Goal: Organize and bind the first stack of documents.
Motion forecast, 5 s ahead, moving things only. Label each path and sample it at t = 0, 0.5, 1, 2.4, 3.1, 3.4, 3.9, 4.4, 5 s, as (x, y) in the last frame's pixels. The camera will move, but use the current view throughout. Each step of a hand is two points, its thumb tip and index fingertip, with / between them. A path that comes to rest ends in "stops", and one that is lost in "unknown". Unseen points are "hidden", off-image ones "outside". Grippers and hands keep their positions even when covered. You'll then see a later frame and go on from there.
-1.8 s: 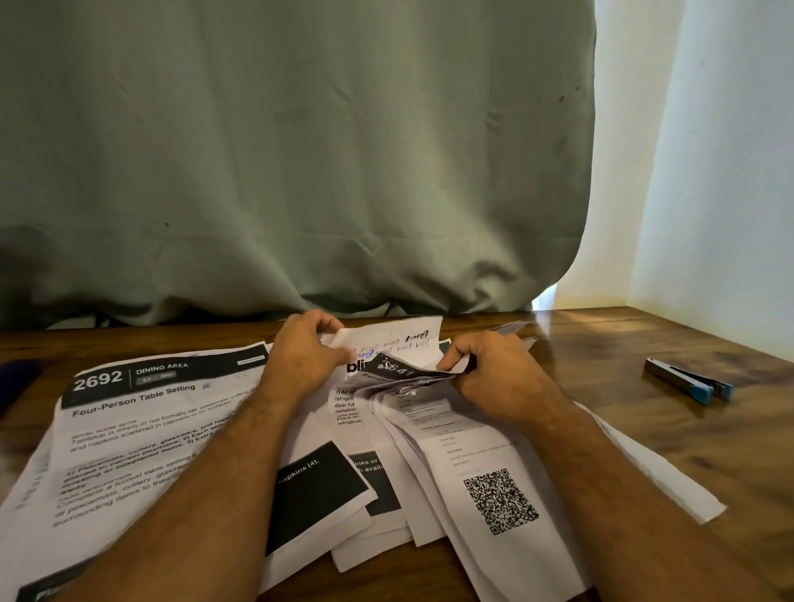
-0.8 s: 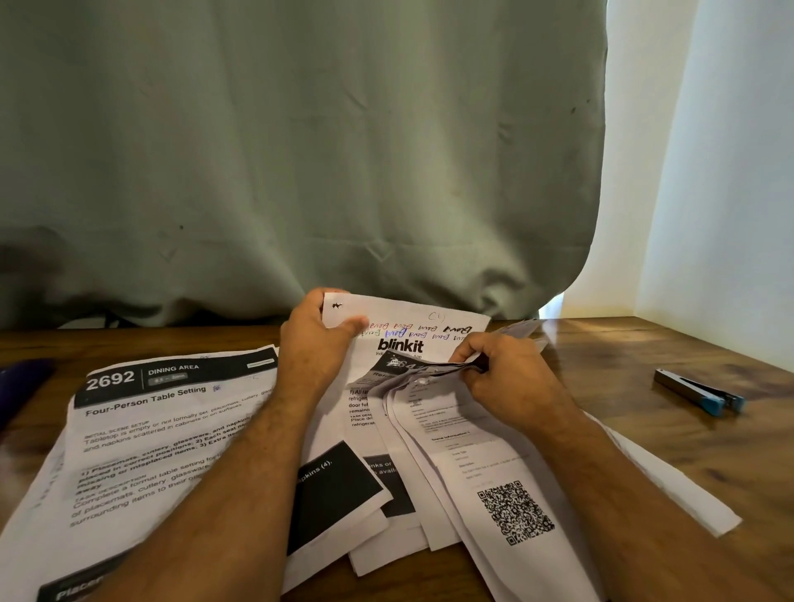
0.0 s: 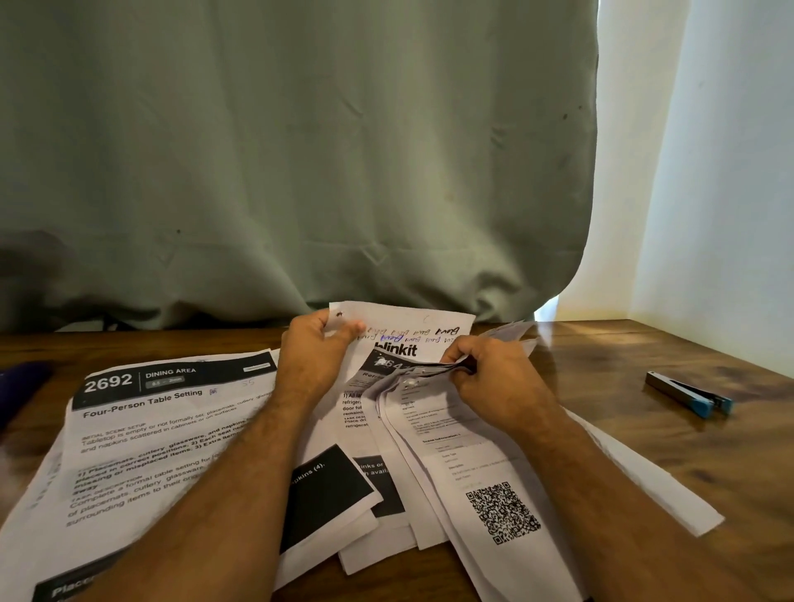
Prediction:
stack of white documents with QR code and photo: (506, 469) (492, 465) (488, 456) (382, 419) (355, 433) (347, 432) (340, 450) (334, 470) (319, 476)
blinkit sheet with handwriting: (355, 365) (379, 305) (335, 175) hidden hidden hidden hidden hidden hidden
2692 Four-Person Table Setting sheet: (181, 454) (181, 454) (181, 454) (181, 454) (181, 454) (181, 454) (181, 454) (141, 491) (131, 496)
left hand: (361, 319)/(358, 325) (344, 200)/(342, 211) (191, 99)/(188, 85) (255, 339)/(279, 341) (279, 315)/(300, 322) (276, 330)/(283, 319) (205, 307)/(209, 298) (168, 440)/(129, 372) (183, 379)/(179, 387)
right hand: (456, 370)/(442, 366) (463, 393)/(451, 379) (460, 373)/(447, 310) (317, 287)/(314, 287) (303, 307)/(306, 279) (298, 308)/(303, 281) (293, 324)/(300, 330) (280, 356)/(271, 363) (248, 383)/(233, 332)

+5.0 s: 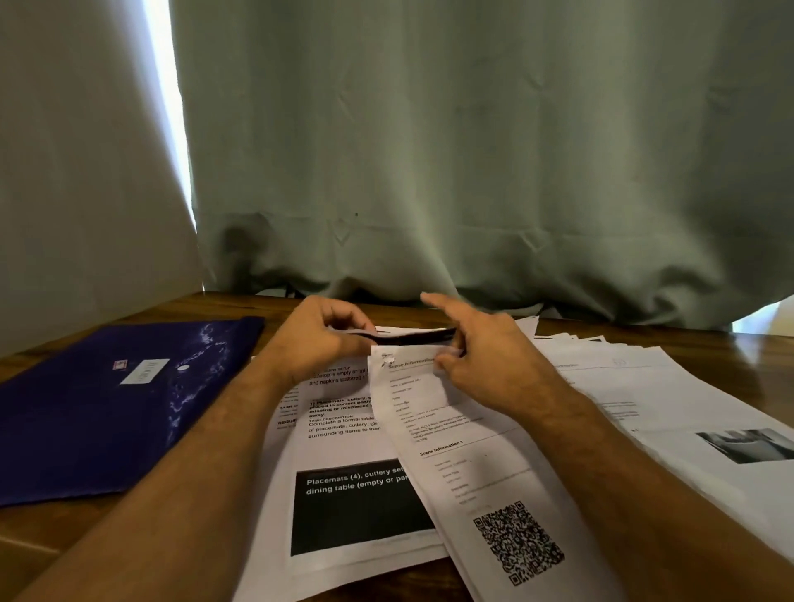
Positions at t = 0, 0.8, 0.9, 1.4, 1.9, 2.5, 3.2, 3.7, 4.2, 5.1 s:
Water Potted Plants sheet: hidden hidden hidden hidden (372, 354) (367, 354) (381, 330) (386, 331) (360, 372) hidden
left hand: (382, 342)/(379, 348) (316, 342)/(310, 331) (319, 331)/(313, 318) (352, 305)/(346, 279) (326, 357)/(313, 333) (331, 359)/(298, 338) (329, 307)/(328, 304) (350, 323)/(357, 347) (320, 329)/(318, 314) (317, 334)/(332, 335)
right hand: (432, 354)/(419, 305) (441, 365)/(428, 355) (440, 358)/(428, 350) (440, 341)/(434, 288) (440, 371)/(423, 357) (440, 369)/(423, 357) (443, 351)/(429, 341) (436, 359)/(428, 300) (439, 373)/(420, 365) (435, 376)/(425, 300)

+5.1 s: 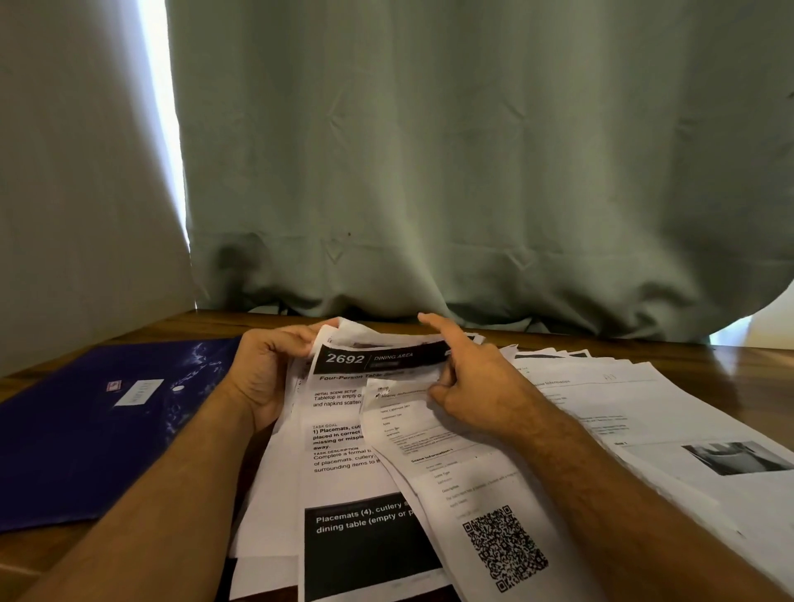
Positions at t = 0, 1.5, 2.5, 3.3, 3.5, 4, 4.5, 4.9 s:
stack of white documents with QR code and photo: (486, 472) (470, 481) (441, 472) (572, 321) (572, 299) (549, 421) (531, 411) (518, 394)
2692 Four-Person Table Setting sheet: (360, 462) (348, 475) (335, 475) (400, 422) stops
Mirror Cleaning sheet: hidden (369, 362) (360, 295) (452, 176) (438, 248) hidden hidden hidden
left hand: (313, 355)/(328, 355) (340, 367)/(351, 362) (308, 244)/(324, 229) (422, 75)/(470, 23) (438, 176)/(483, 130) (479, 322)/(496, 335) (467, 338)/(473, 327) (446, 335)/(440, 307)
right hand: (428, 393)/(417, 319) (410, 392)/(390, 369) (408, 387)/(394, 364) (629, 122)/(612, 100) (619, 126)/(598, 114) (555, 312)/(540, 310) (572, 305)/(597, 265) (582, 322)/(588, 324)

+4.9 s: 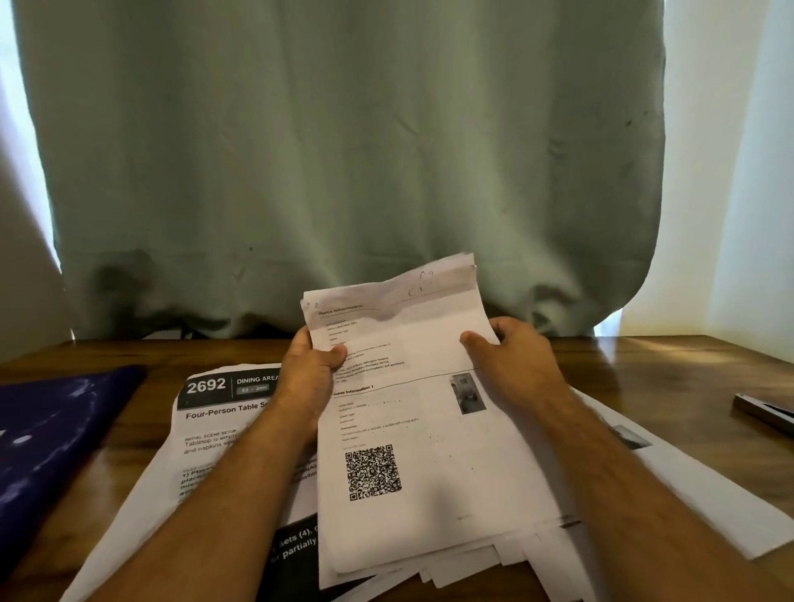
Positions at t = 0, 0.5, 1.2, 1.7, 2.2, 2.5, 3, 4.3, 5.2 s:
stack of white documents with QR code and photo: (416, 403) (414, 377) (420, 349) (422, 370) (418, 281) (432, 309) (418, 309) (412, 339) (414, 379)
left hand: (345, 350)/(339, 322) (352, 345)/(369, 346) (380, 362)/(398, 351) (393, 375)/(396, 354) (371, 298)/(361, 283) (385, 331)/(383, 316) (366, 301)/(367, 289) (363, 316)/(365, 323) (370, 385)/(367, 387)
right hand: (468, 329)/(476, 329) (460, 328)/(460, 344) (475, 356)/(465, 336) (464, 374)/(465, 345) (459, 306)/(473, 291) (474, 312)/(482, 311) (473, 291)/(479, 287) (447, 329)/(454, 313) (447, 378)/(458, 373)

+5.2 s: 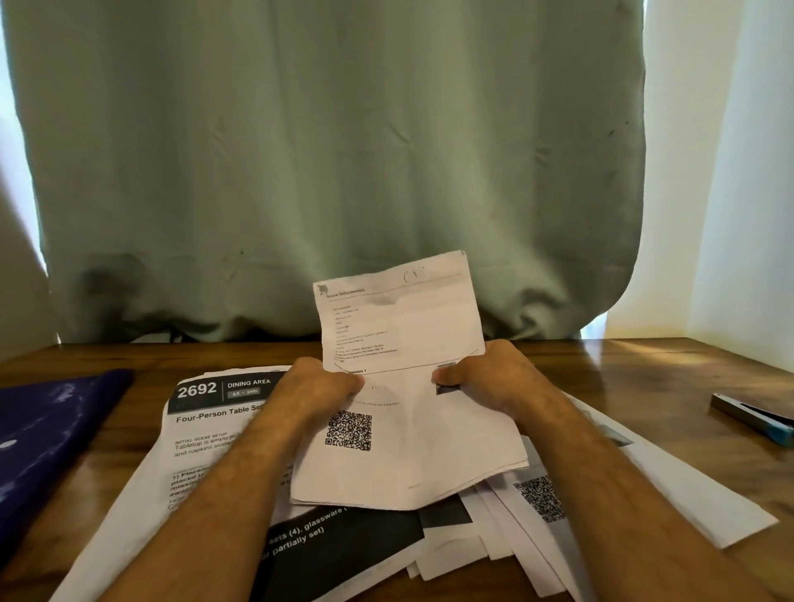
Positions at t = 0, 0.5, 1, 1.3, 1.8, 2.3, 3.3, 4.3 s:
stack of white documents with QR code and photo: (403, 379) (405, 379) (400, 301) (395, 301) (409, 335) (438, 428) (458, 473) (556, 500)
left hand: (360, 385)/(357, 387) (361, 377)/(372, 370) (359, 311)/(355, 302) (353, 319)/(353, 312) (367, 368)/(375, 348) (385, 401)/(398, 397) (367, 345)/(384, 347) (599, 353)/(605, 348)
right hand: (435, 378)/(446, 373) (442, 360)/(440, 351) (438, 319)/(442, 306) (436, 328)/(443, 308) (464, 330)/(463, 324) (506, 334)/(509, 349) (527, 322)/(519, 359) (607, 354)/(593, 385)

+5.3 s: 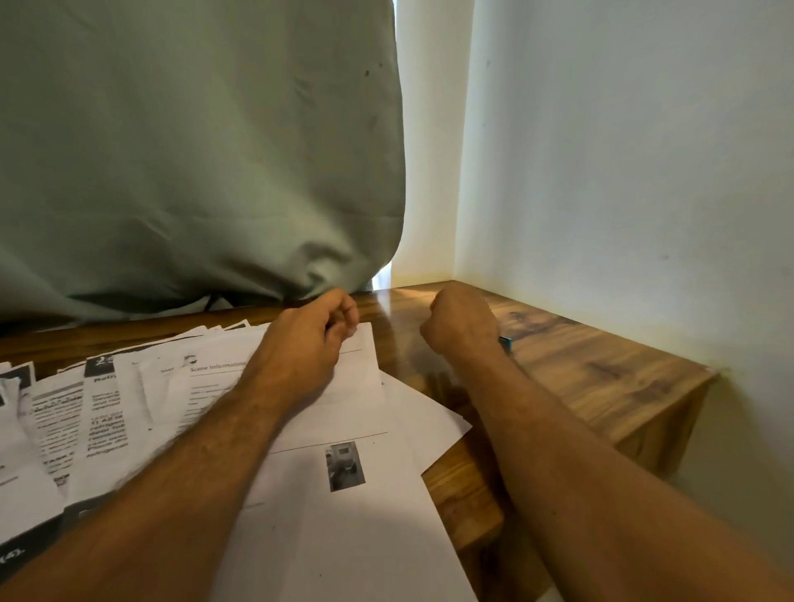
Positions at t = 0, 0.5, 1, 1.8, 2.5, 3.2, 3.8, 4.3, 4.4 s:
blue and black stapler: (505, 344) (503, 344) (438, 337) (406, 305) (393, 332) (383, 339) (379, 342) stops
left hand: (349, 319)/(360, 324) (350, 325)/(368, 314) (351, 326)/(368, 317) (351, 323)/(354, 312) (349, 320)/(347, 309) (355, 322)/(356, 315) (359, 327)/(363, 323) stops
right hand: (429, 321)/(437, 313) (438, 345)/(455, 327) (440, 332)/(452, 326) (407, 305)/(407, 302) (371, 332)/(384, 328) (349, 348)/(374, 331) (349, 357)/(366, 338) (349, 362)/(357, 338) (349, 363)/(357, 338)

